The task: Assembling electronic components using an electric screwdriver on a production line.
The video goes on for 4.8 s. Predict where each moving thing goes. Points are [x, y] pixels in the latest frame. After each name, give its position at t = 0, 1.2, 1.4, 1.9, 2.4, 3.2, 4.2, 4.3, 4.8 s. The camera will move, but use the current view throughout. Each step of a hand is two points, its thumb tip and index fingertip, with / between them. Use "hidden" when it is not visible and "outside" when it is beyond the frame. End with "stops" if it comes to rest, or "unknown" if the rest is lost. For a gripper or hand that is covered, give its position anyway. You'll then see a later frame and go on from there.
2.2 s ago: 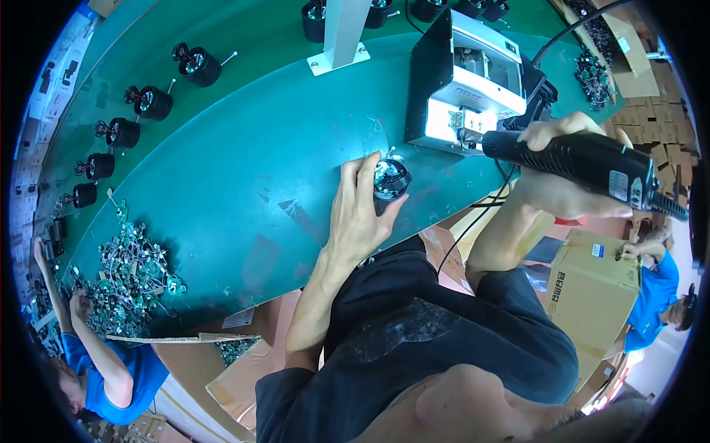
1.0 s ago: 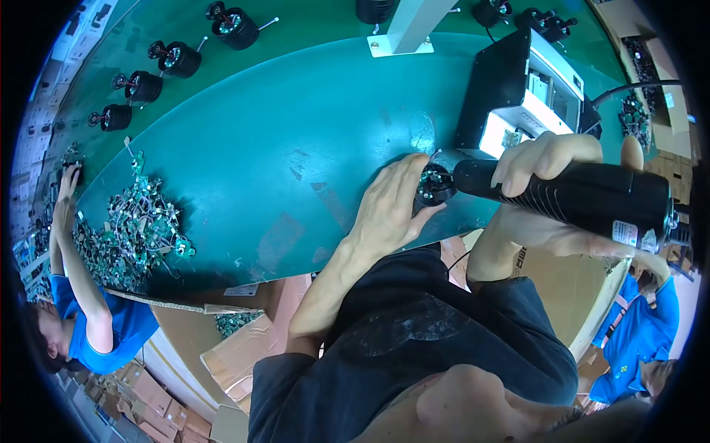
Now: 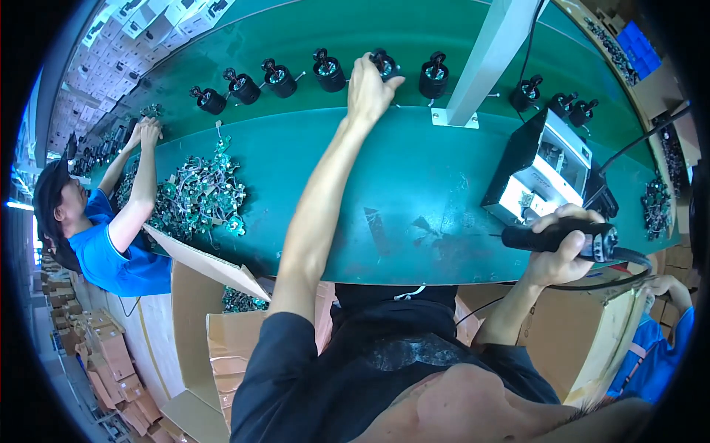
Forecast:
black electric screwdriver: [560, 239] [600, 248] [587, 267] [548, 248] [530, 245] [598, 273] [558, 241] [551, 228] [551, 242]
black cylindrical camera housing: [383, 66] [361, 74] stops
black cylindrical camera housing: [434, 78] [456, 204] [457, 206] [457, 205] [459, 207] [453, 216] [462, 234] [461, 232] [467, 232]
left hand: [400, 80]/[378, 59] [453, 232]/[444, 215] [455, 233]/[446, 218] [460, 234]/[452, 217] [459, 233]/[458, 211] [457, 236]/[456, 197] [460, 253]/[464, 210] stops
right hand: [580, 240]/[592, 203] [624, 314]/[648, 226] [622, 325]/[639, 237] [596, 322]/[609, 221] [577, 317]/[596, 209] [621, 349]/[652, 257] [606, 307]/[611, 202] [595, 295]/[600, 186] [602, 317]/[608, 210]

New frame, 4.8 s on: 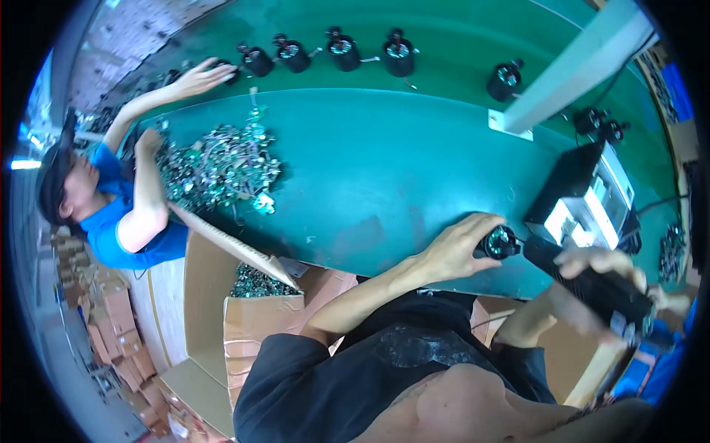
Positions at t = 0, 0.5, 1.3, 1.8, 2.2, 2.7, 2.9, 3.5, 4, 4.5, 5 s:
black electric screwdriver: [588, 282] [588, 275] [589, 281] [598, 279] [628, 287] [582, 294] [578, 288] [566, 304] [618, 305] [595, 295] [593, 263]
black cylindrical camera housing: [499, 243] [438, 59] [426, 62] stops
black cylindrical camera housing: [505, 81] [505, 81] [502, 76] [499, 218] [502, 222] [497, 220] [500, 222] [497, 221] [499, 234] [502, 246] [501, 244]
left hand: [493, 259]/[500, 215] [456, 73]/[428, 49] [490, 86]/[476, 72] [480, 235]/[473, 223] [487, 243]/[483, 229] [490, 245]/[485, 232] [492, 247]/[488, 232] [491, 248]/[488, 230] [490, 257]/[493, 221] [490, 264]/[501, 225] [491, 265]/[501, 222]
right hand: [613, 362]/[644, 268] [600, 255]/[616, 248] [589, 269]/[617, 259] [613, 334]/[633, 261] [634, 347]/[667, 273] [602, 378]/[644, 285] [593, 379]/[639, 278] [576, 403]/[631, 309] [630, 375]/[665, 295] [621, 363]/[656, 282] [617, 347]/[646, 220]

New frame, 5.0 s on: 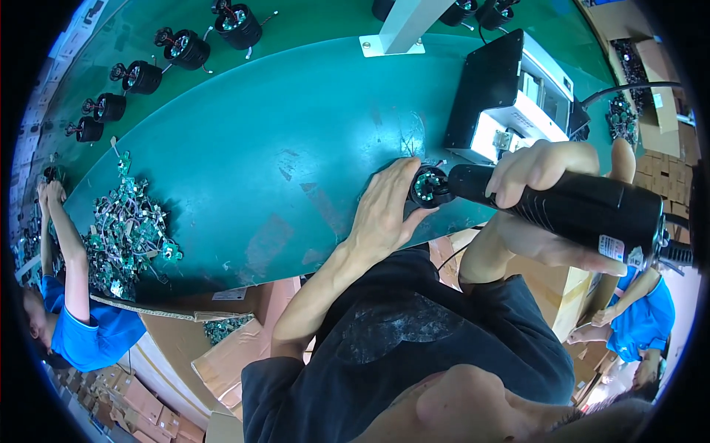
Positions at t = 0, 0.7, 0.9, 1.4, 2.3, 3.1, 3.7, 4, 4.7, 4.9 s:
black electric screwdriver: [560, 205] [546, 197] [547, 207] [546, 206] [605, 212] [546, 227] [540, 219] [540, 244] [581, 243] [570, 219]
black cylindrical camera housing: [429, 186] [283, 4] [266, 11] stops
black cylindrical camera housing: [383, 9] [383, 9] [383, 9] outside [409, 157] [415, 157] [415, 158] [415, 156] [423, 168] [421, 167]
left hand: [427, 208]/[421, 160] [312, 14]/[273, 1] [316, 6]/outside [380, 7]/outside [409, 183]/[400, 167] [417, 181]/[408, 166] [418, 181]/[410, 165] [417, 182]/[410, 159] [415, 186]/[416, 138] [414, 186]/[416, 140]
right hand: [612, 298]/[630, 145] [586, 246]/[582, 167] [578, 255]/[577, 183] [575, 254]/[573, 176] [623, 293]/[658, 211] [596, 315]/[638, 218] [587, 311]/[631, 194] [589, 346]/[641, 247] [617, 315]/[654, 239] [611, 300]/[650, 216]

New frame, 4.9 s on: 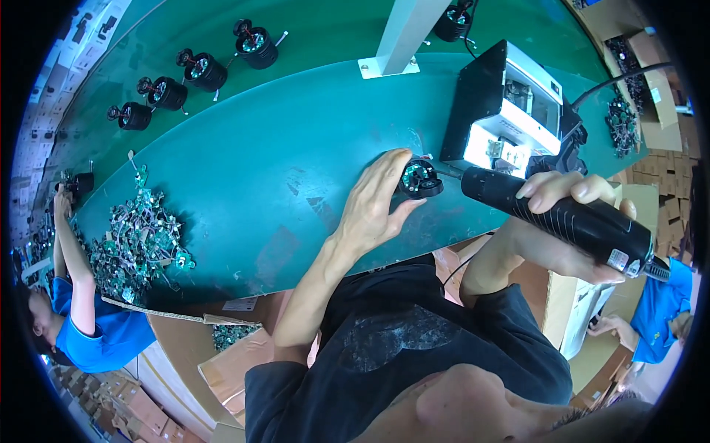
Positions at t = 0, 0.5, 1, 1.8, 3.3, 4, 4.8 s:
black electric screwdriver: [560, 216] [557, 203] [553, 194] [523, 122] [539, 196] [549, 204] [543, 196]
black cylindrical camera housing: [418, 179] [421, 178] [421, 177] [416, 172] [279, 29] stops
black cylindrical camera housing: [388, 22] [388, 22] [388, 22] [388, 22] [388, 22] [364, 23] [341, 110]
left hand: [415, 199]/[413, 154] [418, 201]/[414, 153] [419, 201]/[413, 153] [417, 198]/[405, 152] [347, 38]/[355, 15] [362, 39]/[355, 16] [352, 131]/[328, 114]
right hand: [612, 294]/[641, 200] [620, 281]/[641, 171] [624, 275]/[641, 152] [613, 204]/[563, 35] [506, 178]/[538, 166] [539, 197]/[567, 174] [550, 184]/[567, 160]

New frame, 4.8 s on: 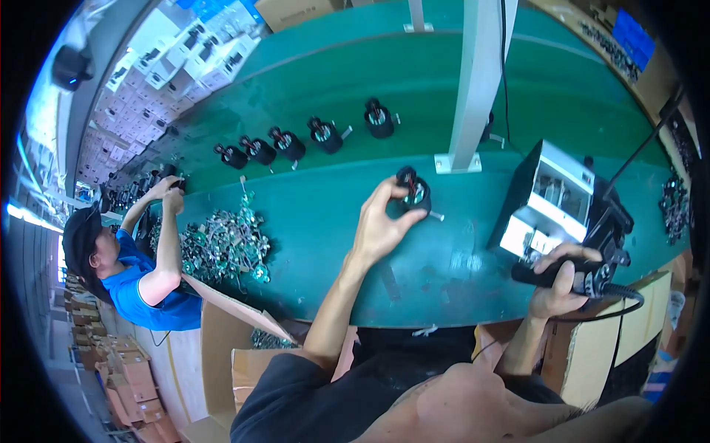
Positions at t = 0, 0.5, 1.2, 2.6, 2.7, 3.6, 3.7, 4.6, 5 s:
black electric screwdriver: [560, 276] [562, 271] [561, 276] [581, 314] [586, 316] [537, 294] [535, 292] [504, 295] [592, 294]
black cylindrical camera housing: [413, 193] [417, 246] [417, 248] [435, 252] [440, 252] [464, 250] stops
left hand: [422, 211]/[406, 194] [416, 263]/[407, 245] [405, 262]/[408, 248] [432, 276]/[432, 251] [437, 276]/[437, 251] [465, 274]/[464, 249] [466, 274]/[465, 249] [467, 274]/[464, 248] [470, 277]/[466, 252]
right hand: [567, 264]/[584, 242] [570, 261]/[587, 232] [575, 279]/[591, 244] [596, 399]/[631, 300] [601, 393]/[633, 294] [575, 375]/[596, 264] [574, 375]/[592, 262] [533, 383]/[534, 251] [612, 373]/[645, 269]

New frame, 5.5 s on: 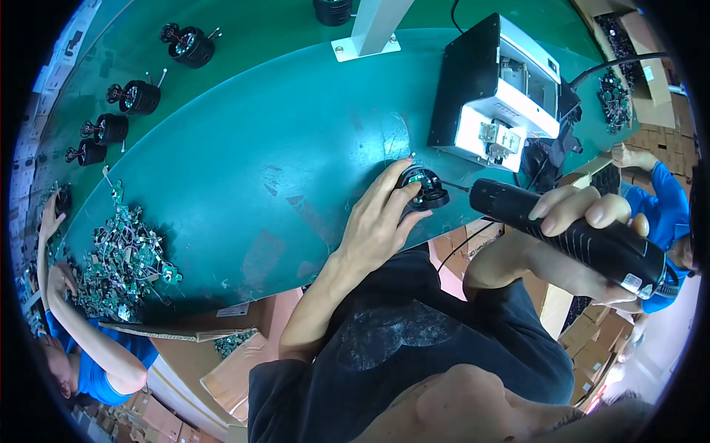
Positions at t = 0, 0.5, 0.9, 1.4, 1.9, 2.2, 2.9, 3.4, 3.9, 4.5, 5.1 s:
black electric screwdriver: [569, 235] [566, 221] [562, 213] [559, 208] [528, 186] [533, 197] [610, 228] [569, 226] [560, 203] [568, 184] [586, 238]
black cylindrical camera housing: [422, 189] [423, 190] [423, 191] [423, 189] [220, 22] [227, 20] stops
black cylindrical camera housing: [333, 10] [333, 10] [333, 10] [333, 10] [333, 10] [333, 10] [400, 139] [411, 178] [410, 179] [412, 179] [428, 167]
left hand: [421, 212]/[415, 190] [422, 211]/[415, 190] [424, 216]/[418, 188] [421, 212]/[416, 169] [256, 26]/[221, 21] [302, 17]/outside [385, 164]/[369, 150] [400, 202]/[390, 192] [397, 201]/[388, 192] [400, 202]/[396, 183] [429, 183]/[413, 140]
right hand: [623, 311]/[654, 218] [627, 302]/[653, 198] [626, 294]/[641, 171] [620, 283]/[628, 152] [579, 239]/[567, 151] [569, 246]/[559, 161] [632, 279]/[661, 185] [615, 302]/[653, 217] [619, 277]/[647, 176] [623, 264]/[637, 137] [633, 297]/[663, 210]

